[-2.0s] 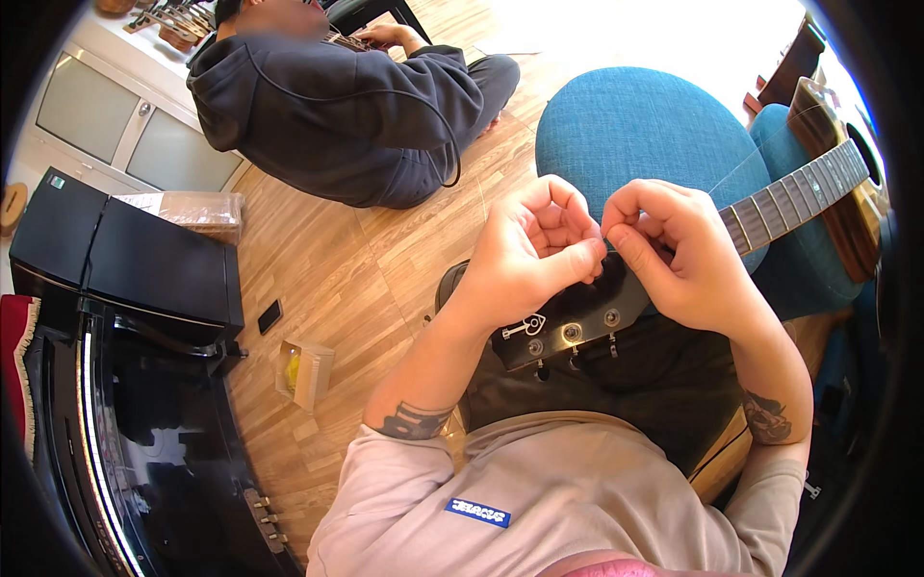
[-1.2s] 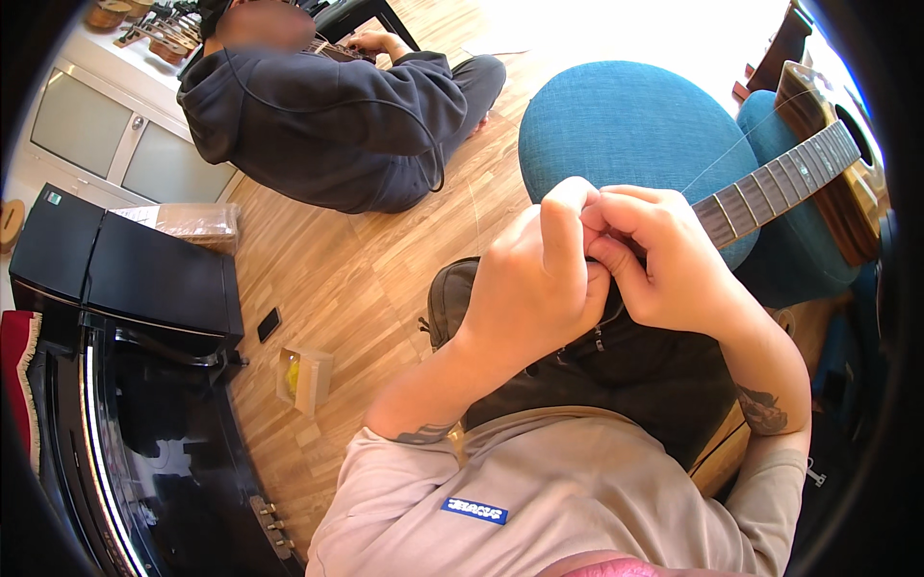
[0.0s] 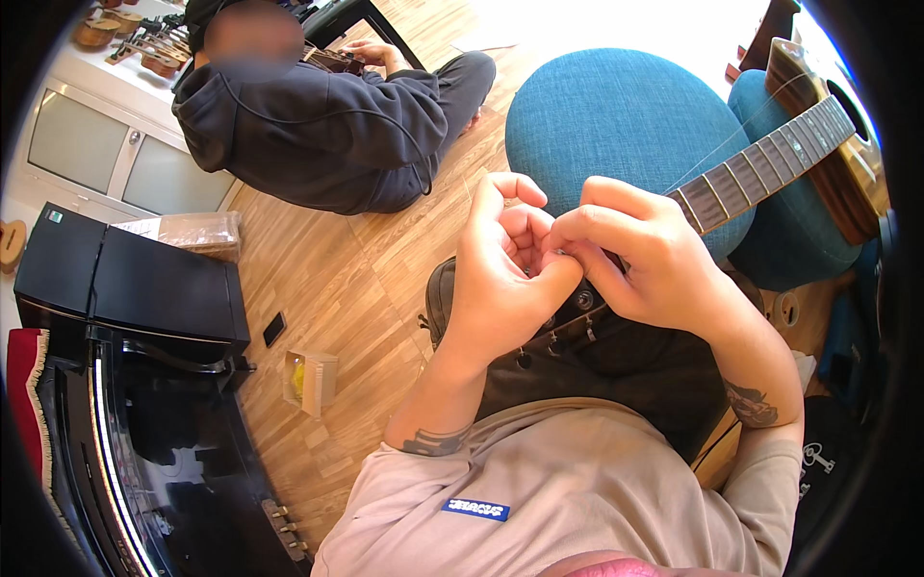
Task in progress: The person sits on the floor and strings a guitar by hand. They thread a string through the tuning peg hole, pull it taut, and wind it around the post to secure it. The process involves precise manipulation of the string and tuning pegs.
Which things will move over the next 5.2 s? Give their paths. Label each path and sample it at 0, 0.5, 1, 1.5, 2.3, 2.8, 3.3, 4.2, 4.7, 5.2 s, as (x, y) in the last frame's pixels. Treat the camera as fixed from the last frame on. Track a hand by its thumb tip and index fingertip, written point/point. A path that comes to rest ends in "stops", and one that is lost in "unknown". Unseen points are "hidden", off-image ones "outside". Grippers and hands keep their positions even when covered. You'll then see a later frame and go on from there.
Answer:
thin metal guitar string: (687, 173) (679, 181) (678, 171) (679, 163) (681, 165) (693, 150) (692, 151) (680, 146) stops
left hand: (572, 247)/(539, 198) (564, 259)/(555, 199) (566, 223)/(574, 166) (571, 205)/(594, 152) (556, 217)/(580, 152) (537, 203)/(539, 183) (551, 210)/(562, 206) (554, 259)/(549, 259) (558, 257)/(551, 257) (553, 256)/(549, 247)
right hand: (576, 248)/(562, 238) (578, 270)/(569, 257) (579, 246)/(571, 235) (584, 229)/(580, 219) (580, 225)/(573, 217) (564, 197)/(565, 202) (564, 204)/(569, 207) (582, 232)/(579, 223) (577, 233)/(574, 222) (580, 222)/(573, 217)

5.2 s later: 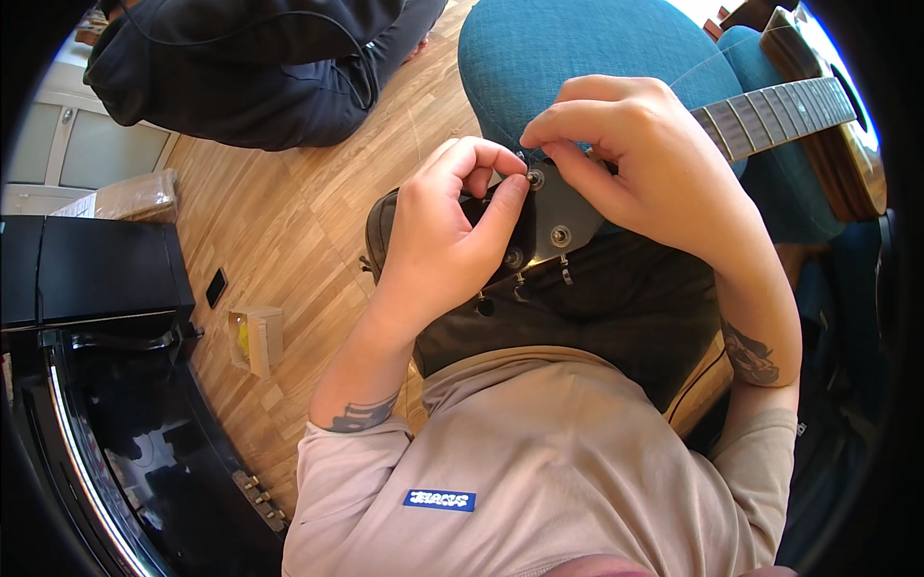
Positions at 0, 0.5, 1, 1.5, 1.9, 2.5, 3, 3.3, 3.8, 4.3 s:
thin metal guitar string: (684, 75) (681, 82) (662, 89) (648, 92) (655, 81) (658, 73) (671, 81) (672, 71) (685, 67) (689, 75)
left hand: (518, 184)/(513, 174) (525, 186)/(520, 172) (515, 177)/(514, 165) (505, 172)/(505, 160) (516, 168)/(516, 153) (537, 188)/(528, 170) (538, 192)/(537, 171) (533, 202)/(523, 181) (584, 300)/(542, 201) (578, 295)/(541, 192)
right hand: (556, 144)/(548, 138) (577, 171)/(572, 164) (555, 203)/(545, 182) (538, 205)/(537, 185) (543, 181)/(521, 173) (546, 188)/(542, 177) (567, 163)/(572, 158) (572, 156)/(564, 149) (584, 167)/(589, 161) (586, 183)/(579, 175)

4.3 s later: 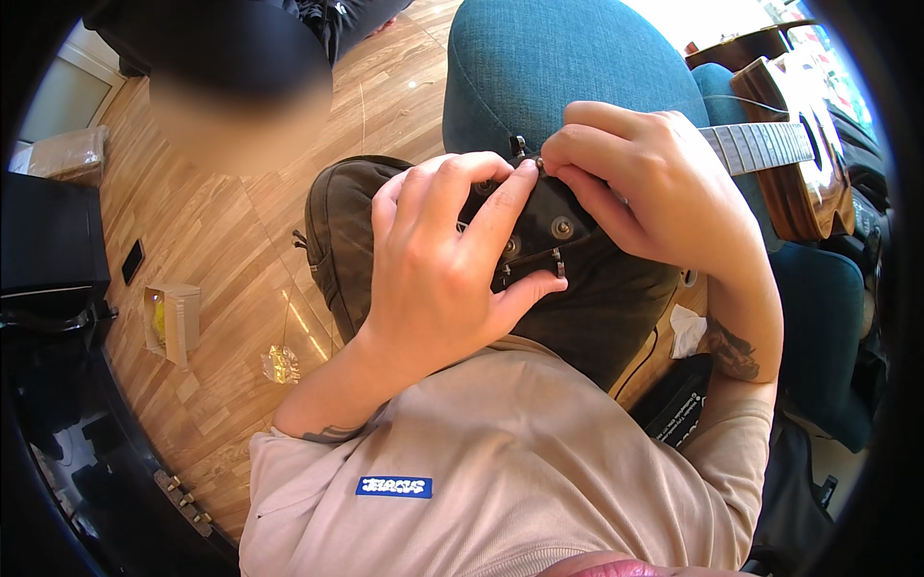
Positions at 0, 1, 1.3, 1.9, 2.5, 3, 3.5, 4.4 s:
thin metal guitar string: (693, 97) (526, 150) (525, 139) (558, 153) (543, 161) (535, 150) (522, 142) (553, 152)
right hand: (574, 172)/(570, 163) (538, 145)/(536, 140) (545, 138)/(545, 133) (581, 154)/(577, 152) (564, 164)/(562, 157) (554, 148)/(552, 145) (534, 142)/(537, 147) (570, 147)/(571, 147)

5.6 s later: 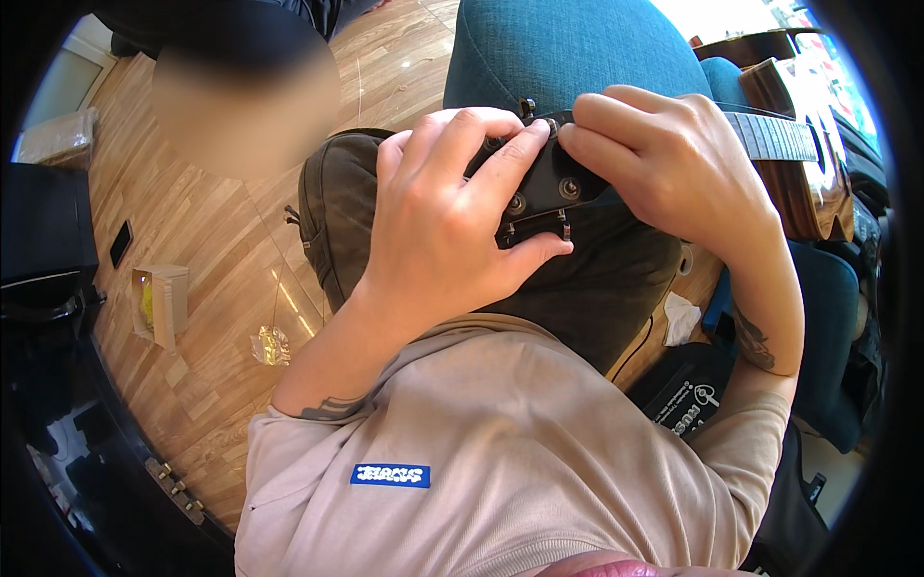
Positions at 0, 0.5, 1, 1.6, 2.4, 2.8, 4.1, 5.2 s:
thin metal guitar string: (563, 133) (566, 152) (569, 161) (567, 160) (567, 156) (569, 152) (555, 129) (546, 137)
left hand: (554, 245)/(544, 132) (546, 244)/(559, 141) (546, 249)/(557, 129) (547, 245)/(552, 128) (534, 194)/(548, 128) (532, 126)/(546, 115) (526, 139)/(533, 120) (531, 133)/(532, 125)
right hand: (597, 161)/(586, 139) (601, 179)/(603, 169) (620, 183)/(605, 170) (610, 193)/(604, 176) (592, 188)/(606, 172) (594, 185)/(597, 165) (572, 142)/(577, 126) (576, 150)/(573, 144)

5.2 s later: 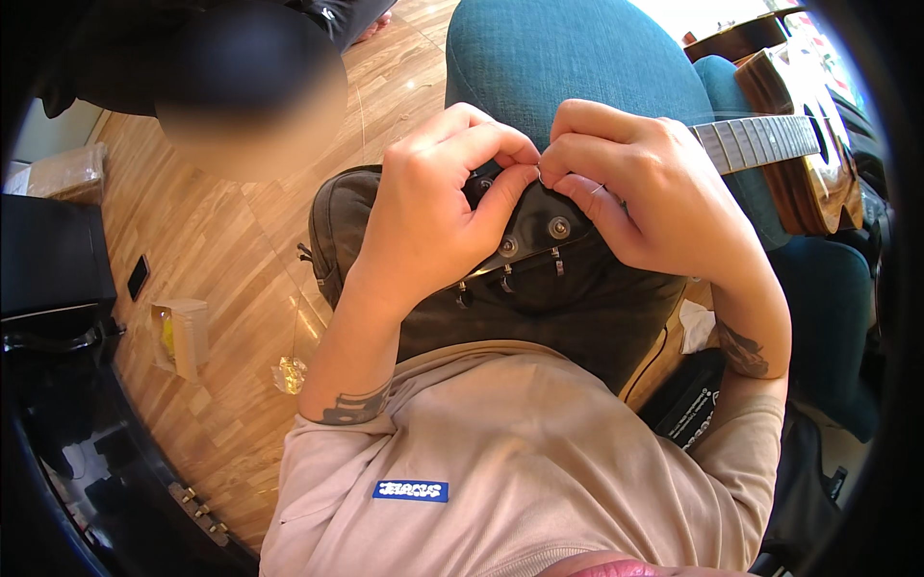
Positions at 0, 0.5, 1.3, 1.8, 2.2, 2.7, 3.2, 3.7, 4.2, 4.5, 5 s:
thin metal guitar string: (540, 170) (674, 90) (561, 166) (544, 180) (679, 99) (547, 154) (542, 164) (539, 168) stops
left hand: (525, 167)/(525, 159) (509, 178)/(514, 156) (525, 180)/(532, 163) (524, 177)/(520, 166) (521, 177)/(516, 161) (527, 172)/(522, 145) (520, 171)/(525, 156) (513, 174)/(524, 156) (509, 177)/(522, 156) (505, 174)/(516, 159) (518, 183)/(525, 162)
right hand: (570, 181)/(567, 175) (547, 158)/(545, 153) (590, 166)/(591, 161) (571, 200)/(576, 192) (544, 181)/(535, 176) (567, 155)/(560, 150) (570, 172)/(561, 162) (570, 178)/(570, 173) stops

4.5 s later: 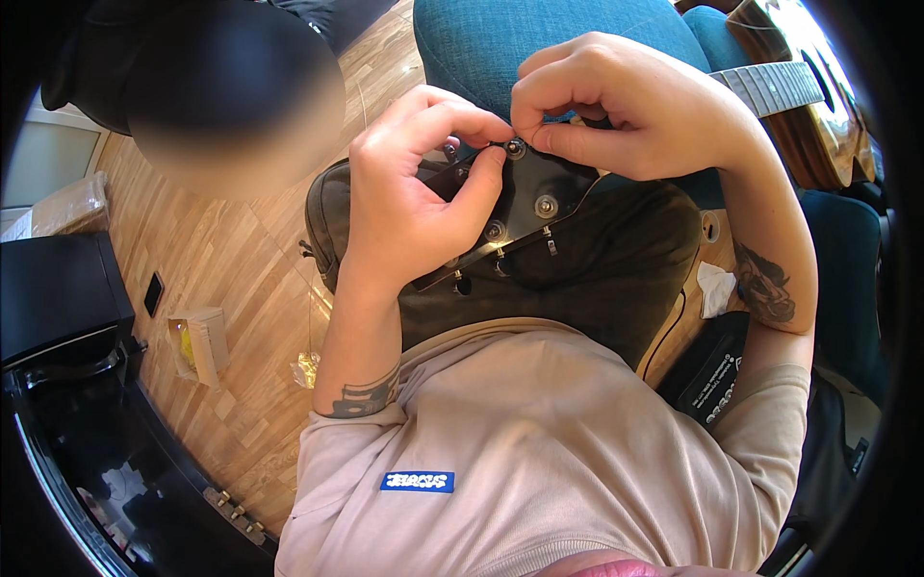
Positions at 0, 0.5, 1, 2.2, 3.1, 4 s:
thin metal guitar string: (520, 138) (523, 139) (520, 139) (501, 142) (673, 27) (635, 41)
left hand: (488, 147)/(496, 129) (502, 154)/(505, 131) (503, 155)/(501, 134) (489, 165)/(481, 142) (484, 112)/(478, 80) (431, 96)/(428, 95)
right hand: (545, 143)/(551, 139) (550, 141)/(557, 141) (548, 137)/(554, 135) (540, 147)/(544, 144) (550, 106)/(547, 92) (475, 94)/(486, 84)

